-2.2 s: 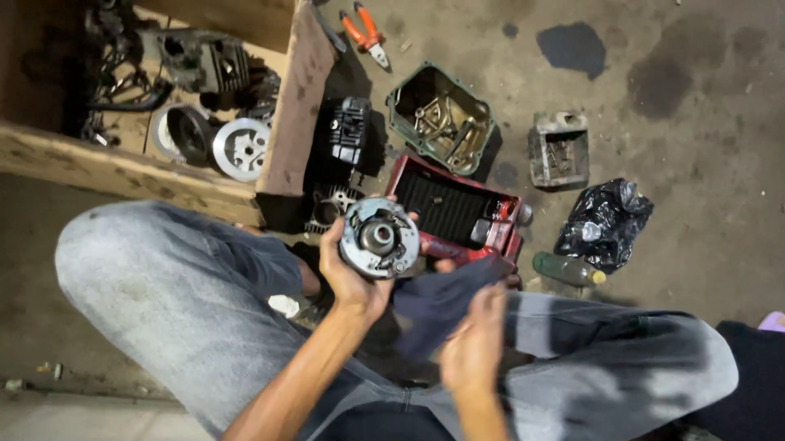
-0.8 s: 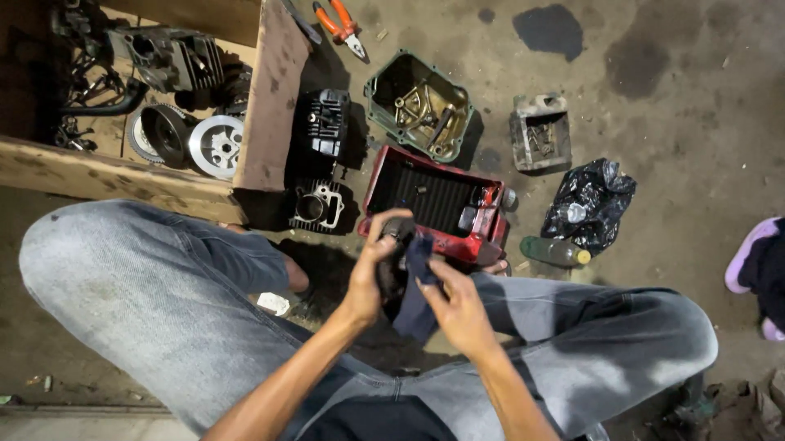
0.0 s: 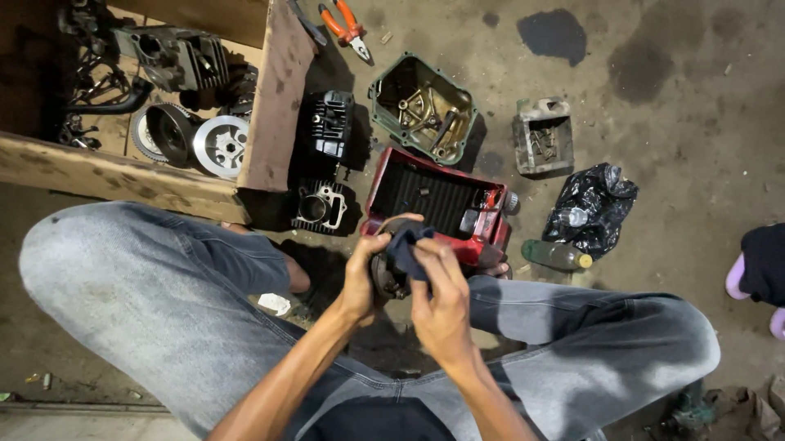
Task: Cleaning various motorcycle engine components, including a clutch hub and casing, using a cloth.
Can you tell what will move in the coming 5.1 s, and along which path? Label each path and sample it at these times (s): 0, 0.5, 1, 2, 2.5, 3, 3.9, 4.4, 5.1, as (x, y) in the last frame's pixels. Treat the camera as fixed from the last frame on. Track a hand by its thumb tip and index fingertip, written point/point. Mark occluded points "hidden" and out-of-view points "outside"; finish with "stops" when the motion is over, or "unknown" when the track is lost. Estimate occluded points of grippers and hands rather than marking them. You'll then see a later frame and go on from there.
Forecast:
round metal clutch hub: (394, 258) (391, 250) (408, 283) (397, 257) (389, 255) (392, 258) (397, 255) stops
dark blue cloth: (411, 251) (408, 262) (450, 283) (467, 238) (423, 266) (408, 273) (414, 273) (493, 274) (436, 255)
left hand: (385, 242)/(416, 215) (381, 222)/(411, 224) (402, 236)/(423, 258) (367, 230)/(415, 215) (362, 229)/(405, 215) (376, 240)/(411, 218) (378, 236)/(419, 215) (361, 222)/(419, 209) (372, 226)/(420, 212)
right hand: (415, 267)/(405, 255) (411, 276)/(389, 263) (460, 288)/(440, 280) (465, 292)/(462, 270) (420, 303)/(407, 279) (415, 311)/(397, 281) (425, 302)/(407, 279) (527, 277)/(528, 273) (403, 311)/(393, 272)

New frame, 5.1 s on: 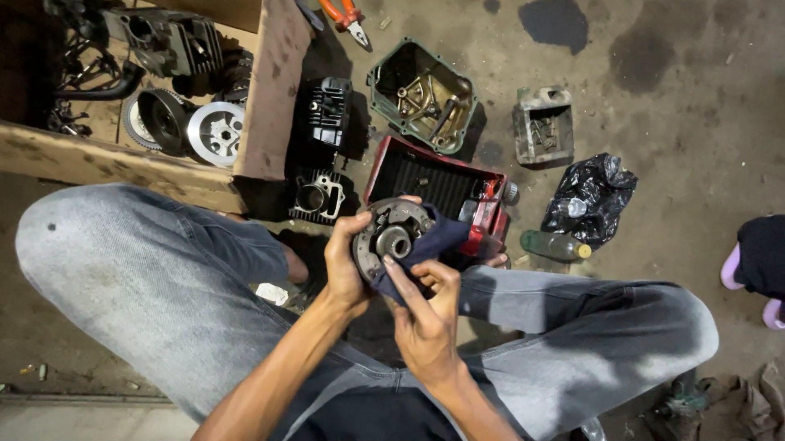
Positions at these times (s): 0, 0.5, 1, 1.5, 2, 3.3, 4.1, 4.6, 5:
round metal clutch hub: (391, 243) (393, 248) (392, 245) (393, 246) (400, 252) (392, 242) (398, 250) (402, 258) (403, 261)
dark blue cloth: (432, 246) (419, 256) (427, 252) (423, 258) (438, 251) (429, 243) (445, 263) (437, 245) (439, 245)
left hand: (366, 219)/(414, 204) (362, 223)/(416, 202) (363, 224)/(412, 202) (361, 222)/(416, 204) (367, 222)/(423, 207) (361, 223)/(412, 196) (365, 223)/(424, 200) (378, 229)/(433, 216) (384, 214)/(418, 212)
right hand: (399, 303)/(388, 264) (387, 292)/(382, 260) (386, 290)/(383, 255) (408, 302)/(406, 284) (426, 280)/(429, 261) (397, 296)/(394, 268) (462, 287)/(438, 283) (429, 269)/(423, 249) (438, 263)/(423, 259)

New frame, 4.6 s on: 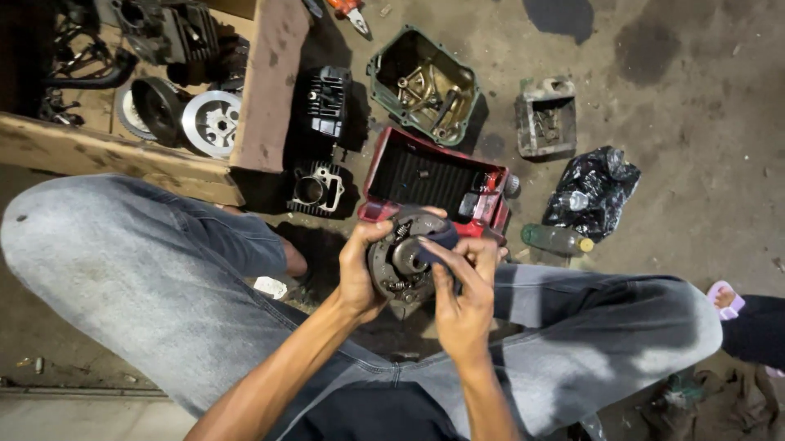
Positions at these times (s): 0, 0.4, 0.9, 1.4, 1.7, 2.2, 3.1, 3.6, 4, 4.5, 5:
round metal clutch hub: (406, 255) (407, 258) (414, 258) (413, 268) (402, 270) (414, 275) (408, 267) (409, 274) (417, 268) (415, 278) (409, 266)
dark blue cloth: (442, 243) (445, 242) (473, 251) (435, 234) (434, 247) (440, 240) (435, 238) (437, 236) (472, 249) (431, 239) (448, 248)
left hand: (382, 225)/(438, 213) (388, 210)/(422, 208) (396, 213)/(431, 220) (399, 217)/(424, 236) (400, 207)/(418, 231) (408, 218)/(424, 240) (405, 216)/(425, 236) (404, 226)/(428, 242) (411, 215)/(437, 232) (404, 221)/(425, 239) (394, 223)/(425, 232)
right hand: (433, 266)/(427, 246) (442, 261)/(428, 257) (474, 250)/(469, 248) (437, 256)/(422, 251) (422, 270)/(405, 259) (435, 264)/(422, 252) (442, 261)/(428, 258) (431, 275)/(423, 260) (499, 256)/(491, 268) (442, 265)/(424, 260) (462, 261)/(457, 241)

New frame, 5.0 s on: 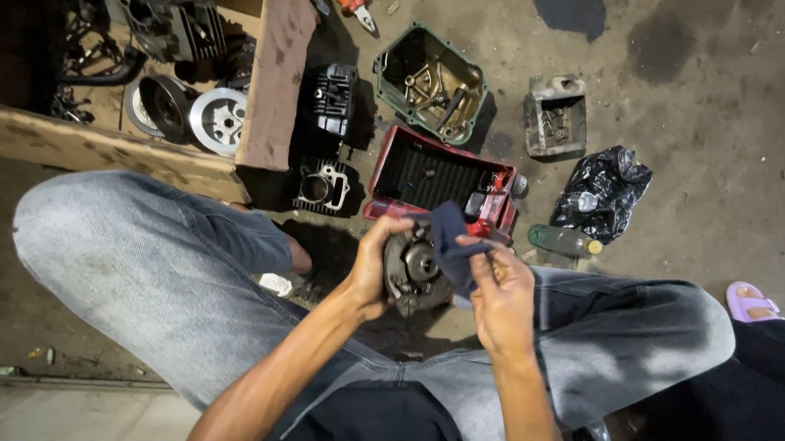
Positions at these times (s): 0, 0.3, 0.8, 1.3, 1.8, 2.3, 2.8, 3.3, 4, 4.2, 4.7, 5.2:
round metal clutch hub: (416, 265) (407, 251) (401, 243) (405, 247) (406, 254) (400, 242) (408, 245) (410, 241) (403, 239) stops
dark blue cloth: (455, 247) (435, 226) (434, 227) (436, 235) (446, 226) (432, 226) (456, 216) (449, 248) (435, 238) (437, 237) (434, 246) (431, 242)
left hand: (401, 221)/(432, 230) (389, 216)/(414, 219) (383, 210)/(408, 212) (384, 203)/(408, 211) (393, 217)/(420, 221) (378, 205)/(414, 210) (383, 211)/(426, 207) (381, 208)/(429, 201) (377, 210)/(424, 200) (375, 210)/(422, 201) (374, 213)/(422, 202) (379, 201)/(405, 206)
right hand: (469, 261)/(465, 240) (435, 277)/(435, 256) (423, 281)/(416, 252) (423, 274)/(415, 247) (424, 273)/(425, 246) (445, 309)/(440, 287) (428, 281)/(430, 253) (459, 271)/(457, 251) (423, 274)/(423, 256) (430, 272)/(430, 249) (437, 269)/(436, 246) (429, 272)/(418, 263)

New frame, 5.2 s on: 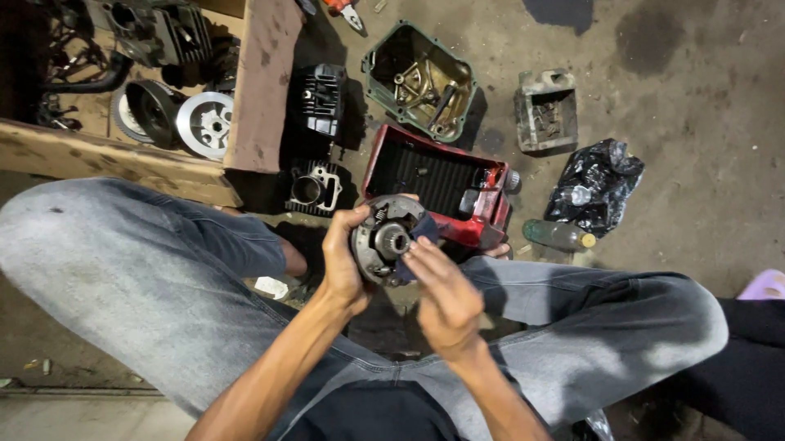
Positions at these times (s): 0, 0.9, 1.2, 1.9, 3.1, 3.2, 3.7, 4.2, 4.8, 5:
round metal clutch hub: (389, 240) (387, 234) (376, 222) (383, 227) (387, 259) (383, 259) (378, 252) (392, 241) (257, 78) (259, 74)
dark blue cloth: (421, 239) (415, 245) (409, 247) (407, 249) (389, 212) (414, 215) (388, 196) (447, 215) (600, 212) (598, 202)
left hand: (365, 199)/(393, 204) (352, 209)/(389, 199) (332, 205)/(370, 192) (339, 210)/(375, 207) (378, 207)/(399, 216) (373, 204)/(394, 213) (369, 198)/(392, 204) (367, 191)/(399, 200) (274, 106)/(263, 63) (272, 97)/(241, 68)
right hand: (420, 269)/(408, 260) (388, 295)/(383, 280) (416, 311)/(409, 300) (380, 288)/(375, 264) (396, 244)/(386, 212) (397, 246)/(387, 215) (390, 233)/(376, 204) (496, 205)/(467, 210) (667, 180)/(643, 174) (665, 173)/(645, 167)

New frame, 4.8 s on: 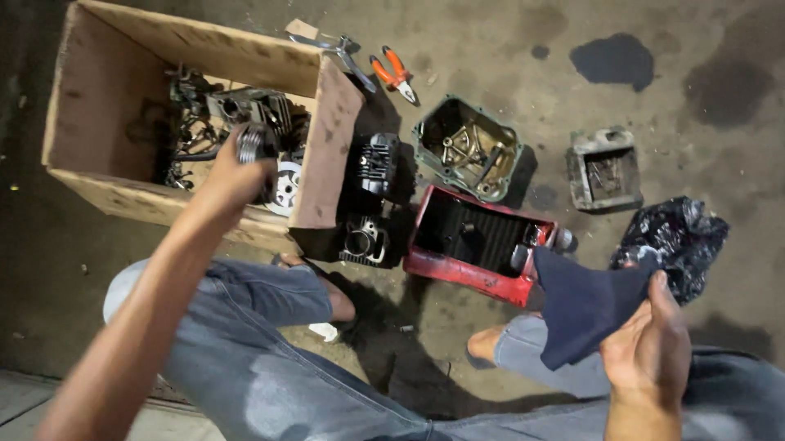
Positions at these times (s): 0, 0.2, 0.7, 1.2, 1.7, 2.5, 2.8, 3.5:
round metal clutch hub: (255, 147) (268, 131) (266, 147) (259, 134) hidden hidden hidden hidden
dark blue cloth: (586, 304) (587, 291) (559, 270) (567, 264) (593, 263) (600, 247) (597, 244) (579, 283)
dark engine casing cover: (467, 148) (467, 148) (467, 148) (467, 148) (467, 148) (449, 87) (461, 53) (518, 186)
left hand: (268, 174)/(263, 131) (279, 151)/(254, 123) (277, 167)/(249, 138) (257, 167)/(257, 119) (296, 96)/(300, 73) (441, 143)/(440, 144) (447, 116)/(457, 100) (476, 154)/(488, 152)
right hand: (661, 281)/(635, 270) (662, 270)/(640, 259) (624, 255)/(601, 246) (624, 256)/(610, 247) (632, 273)/(636, 254) (643, 265)/(640, 253) (639, 264)/(640, 253) (635, 318)/(612, 288)

